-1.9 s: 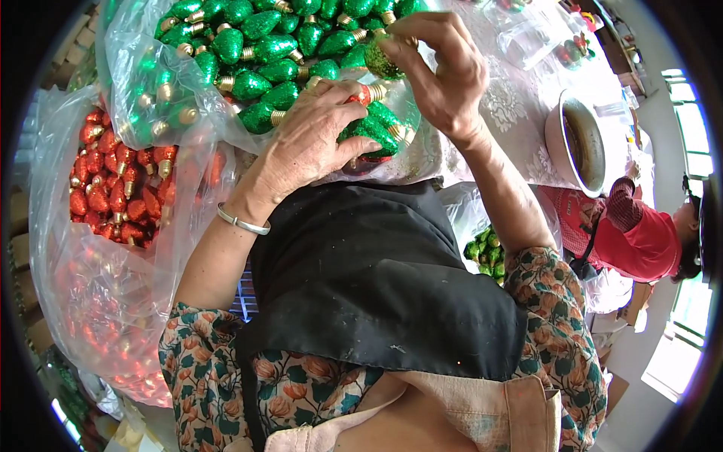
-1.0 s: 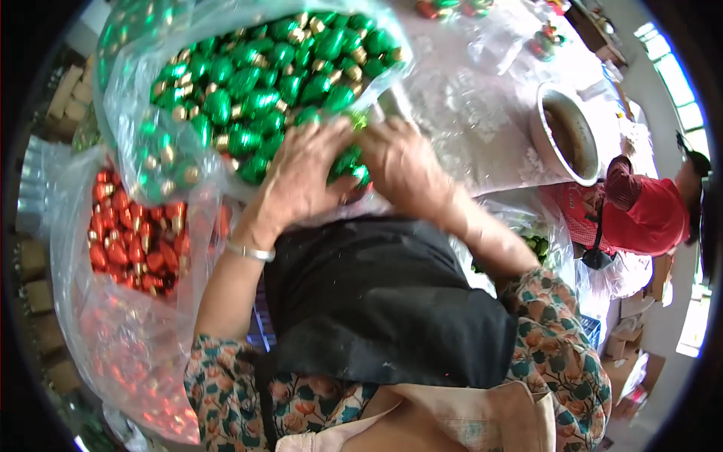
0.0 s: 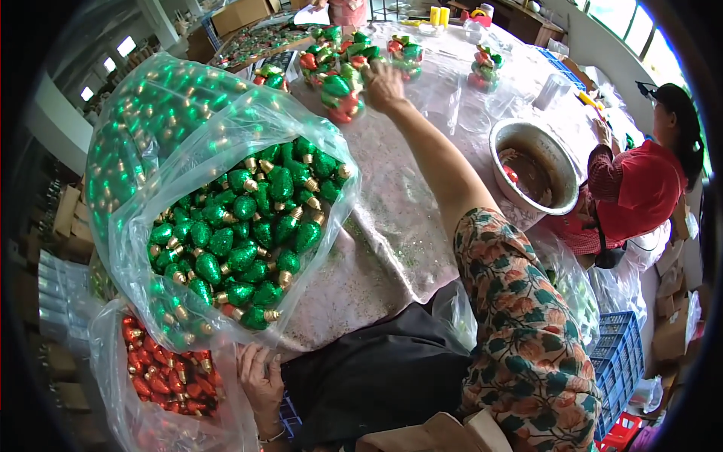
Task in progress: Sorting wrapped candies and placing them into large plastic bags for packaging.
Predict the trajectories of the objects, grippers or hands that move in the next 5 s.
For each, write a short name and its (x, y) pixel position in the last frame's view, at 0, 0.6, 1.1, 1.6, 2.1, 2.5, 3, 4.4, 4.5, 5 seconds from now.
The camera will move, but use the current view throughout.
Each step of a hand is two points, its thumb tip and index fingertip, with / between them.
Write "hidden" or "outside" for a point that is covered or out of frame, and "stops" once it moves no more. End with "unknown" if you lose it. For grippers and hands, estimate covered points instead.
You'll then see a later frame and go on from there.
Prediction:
clear plastic tub of bulb ornaments: (342, 97) (326, 93) (326, 93) (326, 93) (326, 93) (326, 93) (326, 93) (326, 93) (326, 93) hidden
lime glitter bulb ornament: (351, 76) (336, 74) (336, 74) (336, 74) hidden hidden hidden hidden hidden hidden
clear plastic tub: (438, 102) (391, 272) (340, 283) stops
clear plastic tub: (477, 111) (477, 111) (477, 111) (457, 148) (436, 184) (402, 257) (331, 308) (466, 192) stops
left hand: (276, 357)/(266, 351) (264, 350)/(255, 344) (278, 353)/(268, 344) (268, 328)/(264, 320) (261, 339)/(257, 335) (203, 378)/(195, 373) (180, 350)/(163, 342) (263, 324)/(267, 314) (264, 320)/(264, 309) (249, 313)/(241, 297)
right hand: (363, 82)/(364, 69) (399, 274)/(380, 249) (402, 112)/(412, 83) (428, 92)/(424, 67) (433, 192)/(435, 182) (404, 261)/(379, 226) (345, 324)/(344, 315) (462, 300)/(465, 294) (460, 298)/(462, 290) (465, 291)/(469, 274)

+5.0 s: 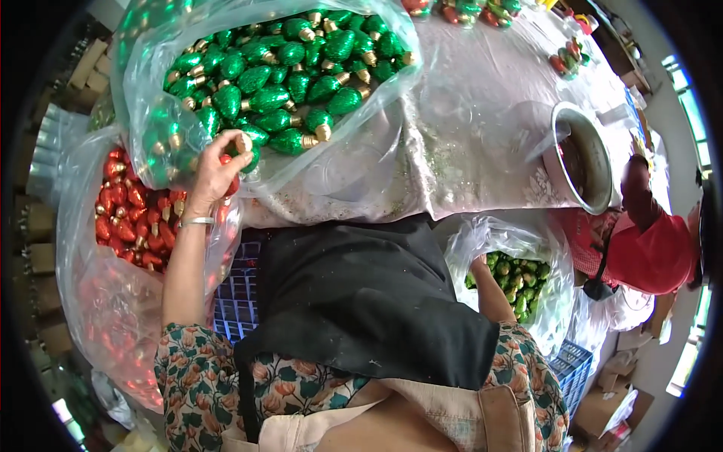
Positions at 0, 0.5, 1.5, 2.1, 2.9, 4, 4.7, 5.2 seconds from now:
clear plastic tub: (364, 172) (364, 172) (377, 190) (387, 192) (345, 181) stops
red glitter bulb ornament: (229, 175) (349, 170) (329, 166) stops
green glitter bulb ornament: (247, 155) (349, 117) (369, 147) (380, 194) (339, 198) stops
lime glitter bulb ornament: hidden (508, 155) (357, 175) stops
left hand: (248, 160)/(246, 141) (348, 140)/(323, 102) (357, 148)/(353, 122) (381, 183)/(380, 157) (328, 207)/(338, 181) (339, 214)/(340, 185) (324, 206)/(326, 178) (317, 190)/(319, 175)
right hand: (462, 240)/(471, 226) (512, 169)/(522, 146) (390, 165)/(403, 132) (408, 150)/(408, 139) (354, 179)/(348, 175) (362, 172)/(356, 165) (340, 168)/(331, 159) (367, 166)/(357, 157)

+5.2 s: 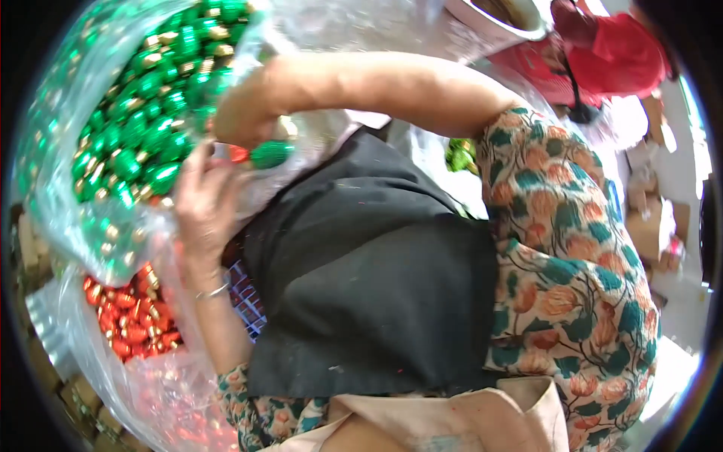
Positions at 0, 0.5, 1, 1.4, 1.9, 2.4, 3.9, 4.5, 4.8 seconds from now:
clear plastic tub: (262, 145) (262, 145) (262, 145) (262, 145) (262, 145) (262, 145) (273, 152) (279, 137) (275, 152)
red glitter bulb ornament: hidden hidden (167, 308) (170, 304) (136, 198) (230, 131) (273, 148) (275, 147) (259, 146)
green glitter bulb ornament: hidden hidden hidden hidden (231, 58) (211, 80) (306, 136) (284, 118) (269, 108)
lime glitter bulb ornament: hidden hidden (437, 83) (390, 80) (277, 90) (265, 91) (334, 115) (338, 108) (334, 108)
left hand: (235, 177)/(226, 164) (204, 202)/(199, 172) (166, 310)/(155, 311) (180, 299)/(163, 303) (165, 215)/(120, 212) (245, 141)/(216, 129) (253, 168)/(255, 158) (265, 150)/(265, 130) (278, 165)/(271, 154)
right hand: (263, 123)/(252, 122) (458, 154)/(465, 148) (435, 69)/(414, 63) (228, 74)/(222, 64) (241, 47)/(231, 51) (222, 90)/(214, 55) (333, 158)/(284, 122) (300, 125)/(280, 92) (263, 101)/(267, 79)

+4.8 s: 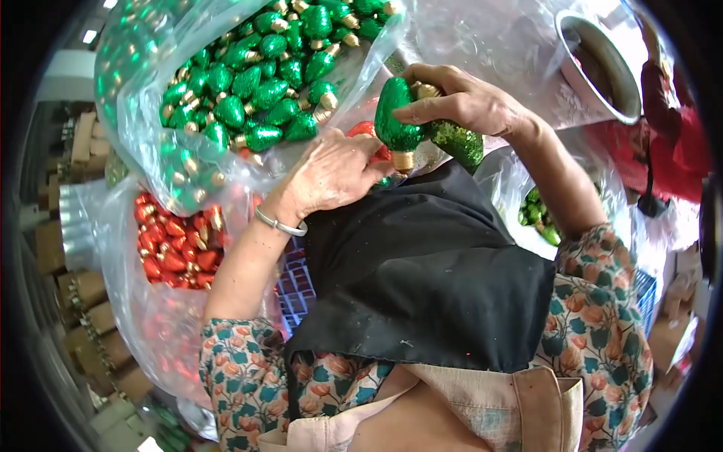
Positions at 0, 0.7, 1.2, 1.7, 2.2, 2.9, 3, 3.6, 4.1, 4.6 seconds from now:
clear plastic tub: (378, 153) (404, 157) (398, 151) (402, 142) (402, 147) (397, 148) (396, 152) stops
red glitter bulb ornament: (373, 145) (422, 171) (416, 167) (421, 156) (418, 156) (395, 158) (397, 161) (400, 166) hidden hidden
green glitter bulb ornament: (399, 118) (364, 141) hidden hidden hidden hidden hidden hidden hidden hidden
lime glitter bulb ornament: (455, 140) (361, 120) (363, 123) (366, 126) (369, 129) (372, 118) (369, 132) (362, 139) (369, 134) hidden
left hand: (386, 168)/(380, 155) (389, 196)/(404, 175) (389, 189)/(404, 176) (393, 176)/(405, 164) (393, 186)/(399, 169) (373, 191)/(369, 173) (374, 190)/(370, 174) (368, 190)/(369, 172) (329, 138)/(330, 122) (348, 152)/(349, 134)
right hand: (399, 111)/(401, 89) (368, 157)/(362, 113) (388, 134)/(380, 111) (394, 130)/(388, 119) (344, 129)/(336, 110) (378, 122)/(367, 101) (375, 130)/(367, 110) (366, 158)/(371, 121) (388, 154)/(388, 126) (397, 168)/(385, 158)

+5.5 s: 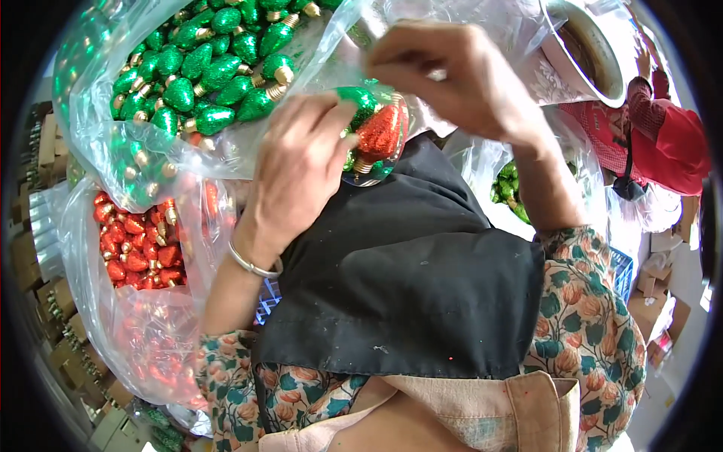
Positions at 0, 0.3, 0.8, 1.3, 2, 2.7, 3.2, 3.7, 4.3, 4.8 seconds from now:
clear plastic tub: (367, 138) (354, 141) (336, 119) (315, 124) stops
red glitter bulb ornament: (382, 131) (380, 129) (351, 120) (312, 138) stops
red glitter bulb ornament: hidden hidden hidden hidden (167, 252) (306, 72) (318, 49) (305, 87) (302, 85) (299, 91)
green glitter bulb ornament: hidden hidden hidden hidden hidden (330, 42) (338, 53) (315, 138) (302, 133) (298, 137)
lime glitter bulb ornament: hidden hidden hidden (532, 158) (498, 137) (400, 94) (399, 96) (397, 110) (333, 60) (333, 116)
left hand: (343, 133)/(343, 102) (361, 149)/(365, 113) (330, 147)/(347, 104) (160, 250)/(151, 244) (167, 262)/(154, 244) (297, 90)/(295, 52) (316, 70)/(311, 39) (300, 96)/(312, 62) (293, 122)/(294, 92) (293, 129)/(291, 82)
right hand: (376, 82)/(380, 73) (531, 96)/(531, 97) (493, 194)/(505, 192) (518, 167)/(519, 144) (296, 36)/(276, 25) (345, 38)/(330, 26) (347, 41)/(340, 36) (322, 124)/(336, 102) (260, 74)/(292, 58) (329, 140)/(322, 119)

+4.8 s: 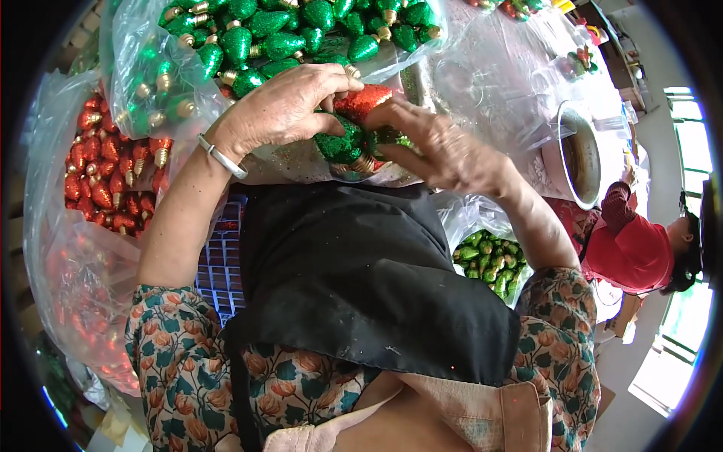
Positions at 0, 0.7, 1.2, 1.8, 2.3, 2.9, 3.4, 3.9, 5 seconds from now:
clear plastic tub: (361, 141) (374, 127) outside (466, 1) outside stops
clear plastic tub: hidden hidden hidden hidden hidden (486, 46) (366, 106) (372, 120) (372, 120)
red glitter bulb ornament: (361, 102) (386, 103) outside hidden hidden hidden hidden hidden hidden
green glitter bulb ornament: (339, 140) (349, 122) outside hidden hidden hidden hidden hidden hidden
lime glitter bulb ornament: (390, 138) (479, 35) outside hidden hidden hidden hidden hidden hidden
red glitter bulb ornament: hidden hidden hidden hidden hidden hidden hidden (110, 126) (276, 57)
left hand: (339, 131)/(357, 90) (342, 138)/(380, 91) (146, 162)/(138, 137) (116, 216)/(118, 216) (104, 209)/(101, 212) (134, 228)/(130, 221) (132, 235)/(125, 230) (129, 111)/(122, 107) (294, 10)/outside
right hand: (377, 155)/(378, 136) (369, 180)/(370, 161) outside outside outside (480, 81)/(489, 75) (364, 135)/(363, 105) (472, 246)/(473, 247) (488, 188)/(520, 176)

